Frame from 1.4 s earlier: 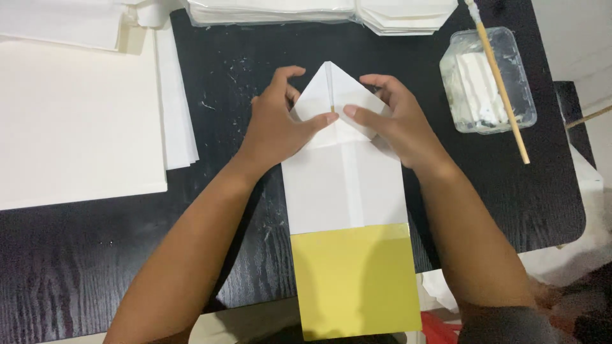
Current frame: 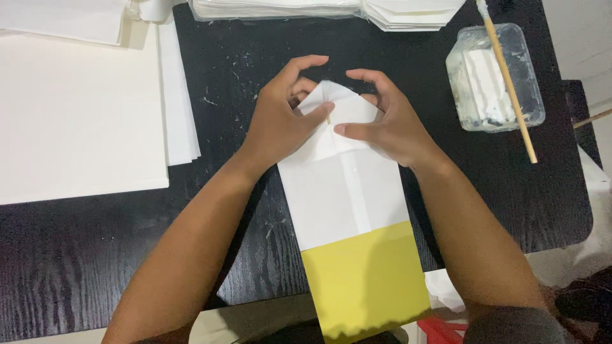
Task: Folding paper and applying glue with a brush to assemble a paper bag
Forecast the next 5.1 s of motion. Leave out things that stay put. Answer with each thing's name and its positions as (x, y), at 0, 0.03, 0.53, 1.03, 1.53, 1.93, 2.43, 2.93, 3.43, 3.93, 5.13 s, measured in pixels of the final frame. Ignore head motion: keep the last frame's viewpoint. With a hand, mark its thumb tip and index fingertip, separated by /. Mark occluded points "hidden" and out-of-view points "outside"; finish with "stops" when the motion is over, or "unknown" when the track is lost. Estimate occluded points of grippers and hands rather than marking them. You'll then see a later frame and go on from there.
left hand: (330, 105)/(328, 61) (330, 105)/(329, 61) (332, 111)/(335, 65) (333, 110)/(346, 72) (340, 123)/(338, 74) (328, 103)/(337, 75) (341, 121)/(342, 76) (329, 107)/(337, 77) (338, 121)/(340, 73) (336, 125)/(339, 72) (326, 116)/(337, 72)
right hand: (337, 129)/(345, 76) (337, 129)/(344, 76) (335, 136)/(341, 80) (356, 116)/(361, 62) (343, 115)/(361, 63) (345, 112)/(362, 62) (381, 77)/(366, 62) (344, 112)/(360, 62) (374, 85)/(362, 66) (344, 116)/(355, 65) (346, 113)/(354, 65)

